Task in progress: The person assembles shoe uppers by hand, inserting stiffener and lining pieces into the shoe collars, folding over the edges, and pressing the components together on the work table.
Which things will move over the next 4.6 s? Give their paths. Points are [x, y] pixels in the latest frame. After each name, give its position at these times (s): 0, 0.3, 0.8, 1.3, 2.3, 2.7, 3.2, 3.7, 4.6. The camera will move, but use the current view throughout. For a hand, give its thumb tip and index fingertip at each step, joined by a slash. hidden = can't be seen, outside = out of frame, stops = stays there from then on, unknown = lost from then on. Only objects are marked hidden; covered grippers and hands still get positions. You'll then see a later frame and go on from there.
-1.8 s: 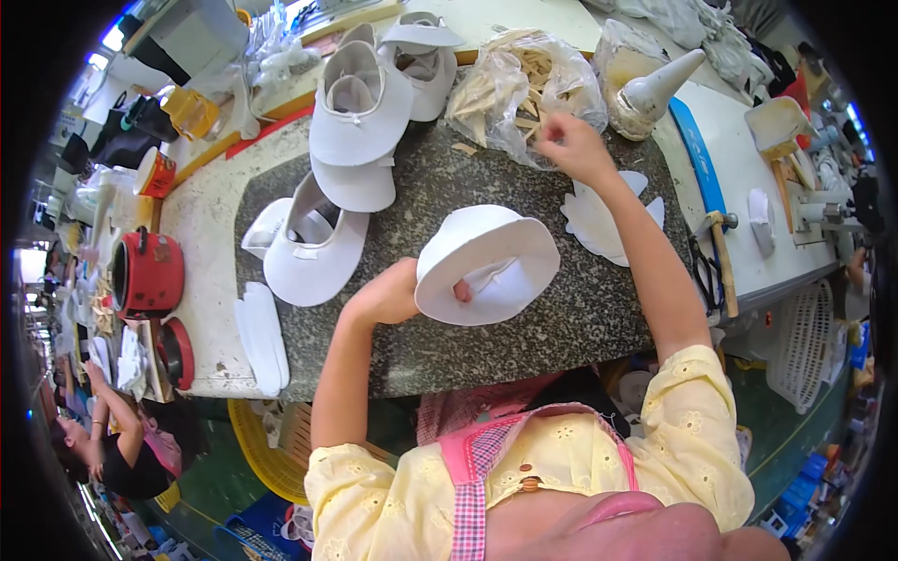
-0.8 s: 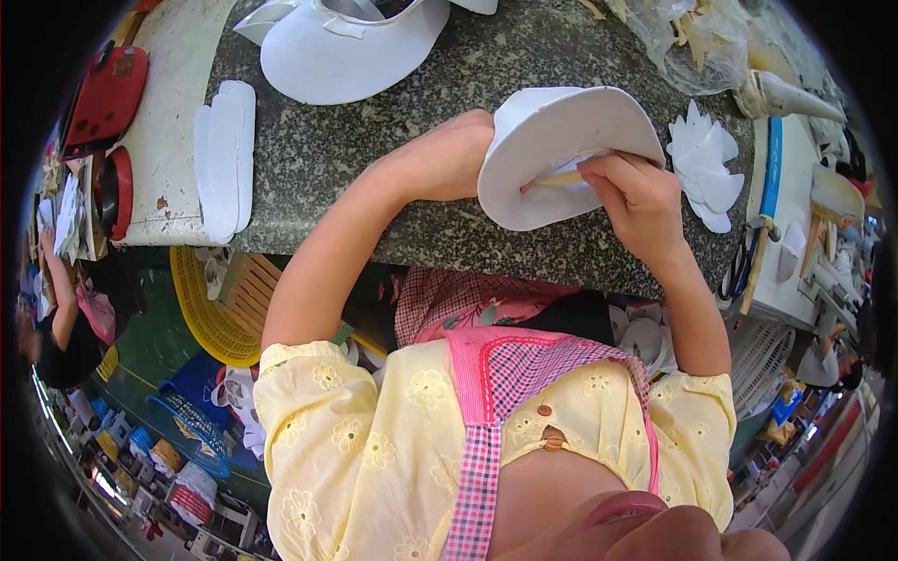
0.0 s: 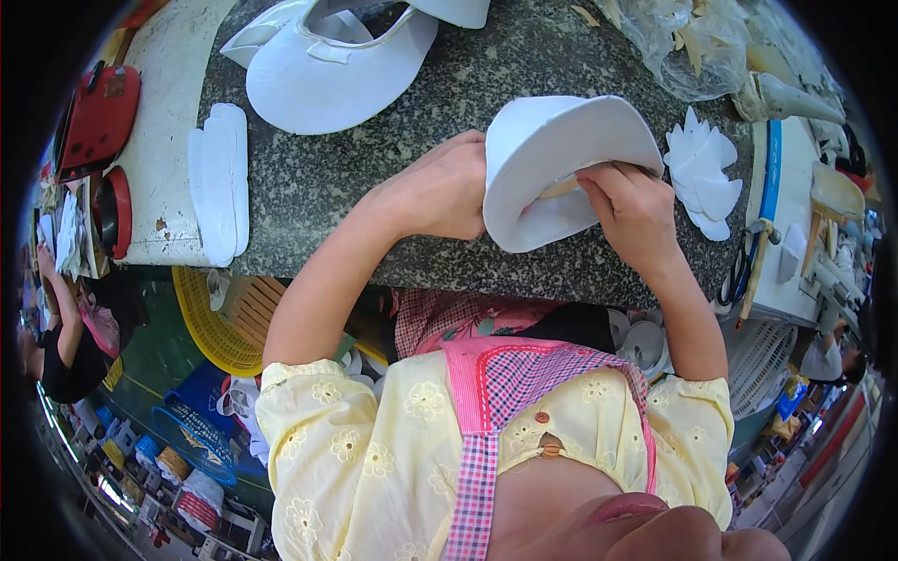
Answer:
white shoe upper with rhinestone bow: [568, 165] [572, 167] [569, 163] [585, 150] [604, 129] [594, 143] [602, 124] [665, 198] [683, 162]
left hand: [503, 212]/[533, 190] [505, 215]/[549, 189] [523, 225]/[565, 194] [535, 220]/[561, 182] [549, 202]/[576, 163] [537, 218]/[567, 185] [578, 203]/[574, 159] [695, 187]/[718, 152] [626, 249]/[620, 226]
right hand: [588, 180]/[586, 171] [583, 176]/[586, 165] [578, 175]/[588, 167] [595, 178]/[596, 165] [597, 153]/[602, 136] [594, 176]/[596, 155] [583, 248]/[590, 186] [703, 245]/[686, 174] [671, 237]/[662, 159]

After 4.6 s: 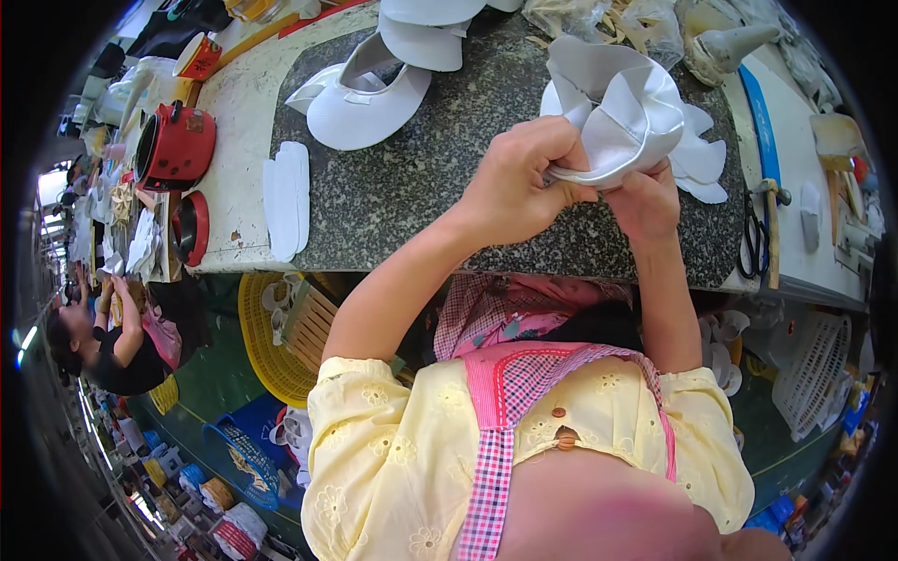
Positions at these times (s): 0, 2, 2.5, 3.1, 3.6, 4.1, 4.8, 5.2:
white shoe upper with rhinestone bow: [615, 112] [614, 143] [613, 153] [591, 163] [580, 155] [589, 153] [596, 160] [599, 204]
left hand: [590, 196]/[573, 173] [562, 199]/[555, 190] [561, 183]/[562, 174] [569, 207]/[576, 195] [573, 200]/[570, 183] [587, 212]/[586, 184] [571, 225]/[571, 197] [566, 246]/[582, 210]
right hand: [635, 181]/[612, 124] [608, 164]/[614, 147] [607, 168]/[614, 152] [613, 190]/[624, 149] [595, 194]/[611, 163] [629, 192]/[644, 155] [636, 189]/[616, 163] [625, 181]/[616, 159]

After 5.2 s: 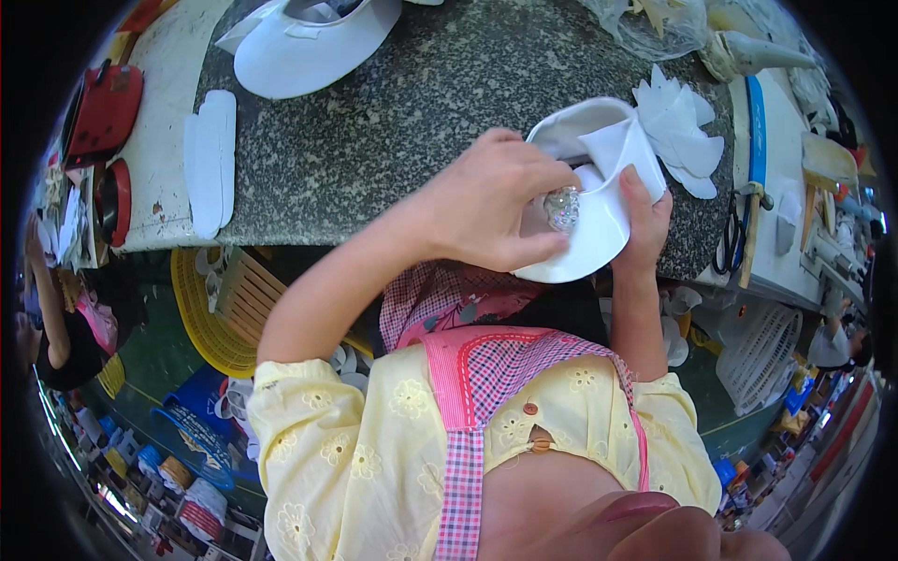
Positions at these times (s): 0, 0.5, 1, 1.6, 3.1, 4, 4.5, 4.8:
white shoe upper with rhinestone bow: [592, 189] [602, 158] [590, 162] [571, 167] [554, 95] [526, 144] [528, 135] [563, 112]
left hand: [549, 234]/[574, 194] [569, 239]/[572, 206] [577, 209]/[567, 189] [592, 154]/[582, 150] [504, 172]/[519, 167] [493, 199]/[520, 185] [494, 199]/[516, 179] [510, 184]/[525, 169]
right hand: [625, 168]/[615, 138] [622, 178]/[623, 152] [633, 172]/[624, 140] [627, 185]/[620, 137] [567, 196]/[563, 177] [558, 207]/[551, 180] [552, 204]/[541, 166] [570, 203]/[560, 168]

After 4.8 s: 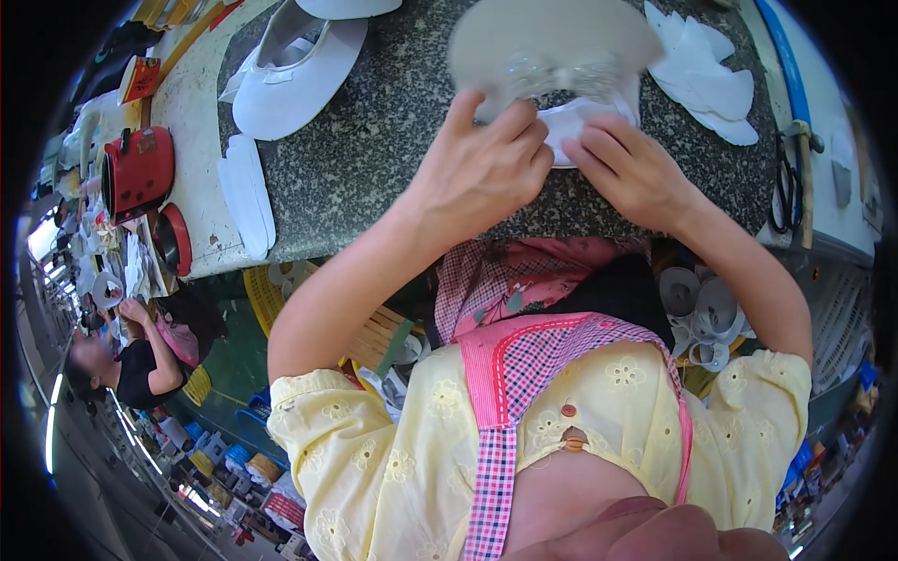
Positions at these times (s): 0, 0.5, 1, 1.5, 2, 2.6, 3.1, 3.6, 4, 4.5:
white shoe upper with rhinestone bow: [558, 77] [578, 67] [651, 67] [598, 92] [587, 93] [588, 83] [581, 92] [556, 98] [557, 98] [566, 91]
left hand: [520, 166]/[533, 147] [532, 145]/[549, 136] [551, 127]/[553, 103] [518, 183]/[525, 157] [553, 176]/[551, 167] [547, 139]/[546, 142] [553, 151]/[549, 125] [539, 133]/[529, 134] [541, 129]/[535, 131] [547, 128]/[537, 139]
right hand: [594, 174]/[573, 138] [609, 149]/[589, 107] [640, 117]/[617, 69] [606, 187]/[592, 149] [602, 168]/[597, 152] [590, 186]/[580, 151] [578, 178]/[580, 149] [566, 178]/[559, 142] [563, 170]/[562, 142] [569, 167]/[564, 135]

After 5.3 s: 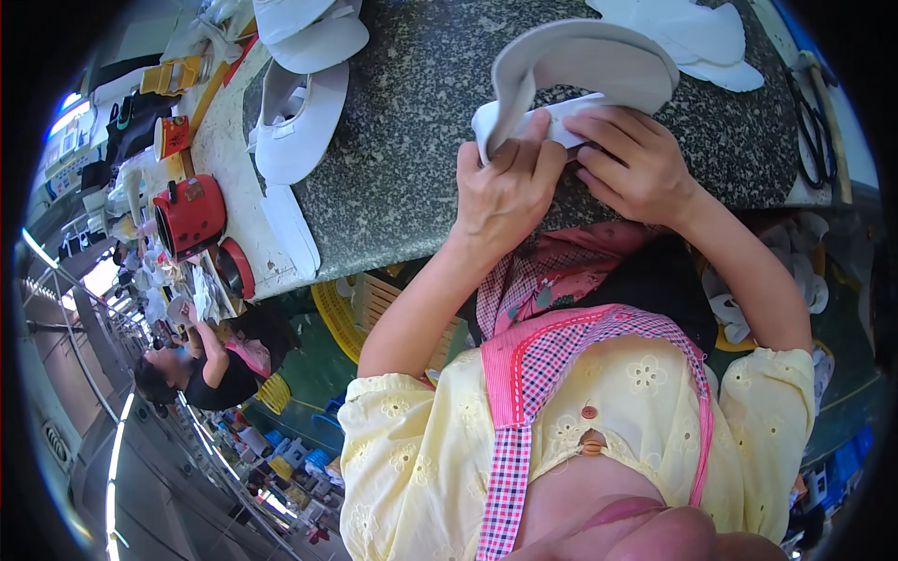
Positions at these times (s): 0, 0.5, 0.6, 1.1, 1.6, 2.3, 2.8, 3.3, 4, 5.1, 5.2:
white shoe upper with rhinestone bow: [572, 84] [579, 110] [576, 101] [574, 91] [476, 76] [420, 106] [436, 113] [460, 111] [469, 101] [482, 103] [484, 102]
left hand: [543, 160]/[538, 160] [545, 205]/[567, 171] [539, 209]/[567, 174] [533, 199]/[551, 153] [466, 179]/[478, 152] [462, 174]/[440, 128] [467, 191]/[461, 146] [502, 211]/[482, 156] [464, 177]/[482, 128] [461, 113]/[458, 113] [487, 139]/[474, 122]
right hand: [593, 169]/[588, 147] [591, 165]/[566, 127] [588, 163]/[565, 126] [605, 170]/[574, 142] [561, 152]/[557, 133] [512, 140]/[513, 125] [516, 155]/[487, 139] [555, 130]/[517, 112] [543, 112]/[513, 95] [523, 140]/[499, 96] [533, 136]/[508, 104]

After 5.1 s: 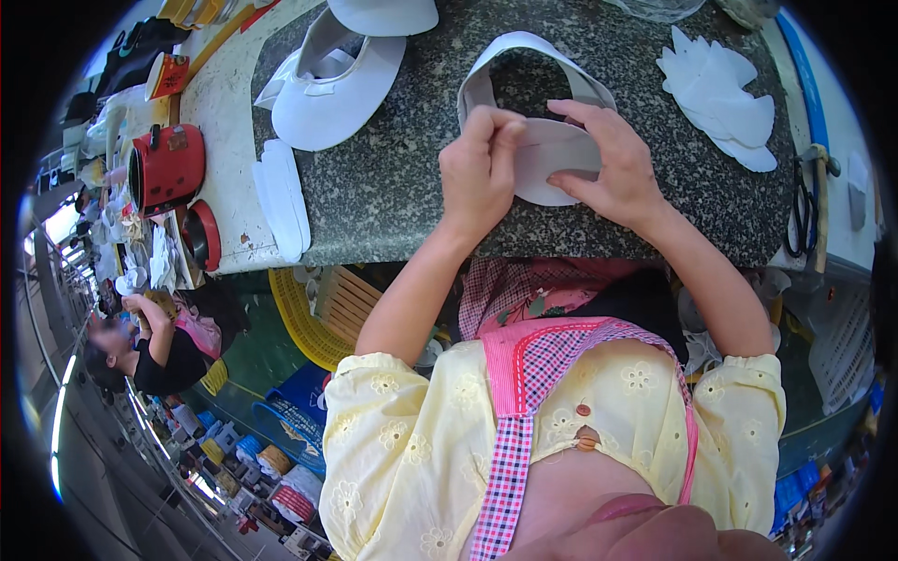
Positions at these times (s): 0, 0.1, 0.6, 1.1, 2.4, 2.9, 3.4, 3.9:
white shoe upper with rhinestone bow: [537, 121] [539, 120] [540, 124] [541, 126] [540, 110] [543, 114] [560, 119] [609, 162]
left hand: [517, 124]/[511, 123] [534, 157]/[525, 136] [526, 157]/[527, 135] [516, 181]/[537, 163] [433, 149]/[486, 127] [495, 169]/[538, 142] [503, 151]/[537, 124] [574, 172]/outside
right hand: [562, 165]/[556, 119] [572, 164]/[562, 129] [580, 152]/[579, 142] [598, 165]/[584, 152] [545, 245]/[510, 163] [636, 176]/[615, 138] [661, 185]/[664, 101] [622, 190]/[618, 163]

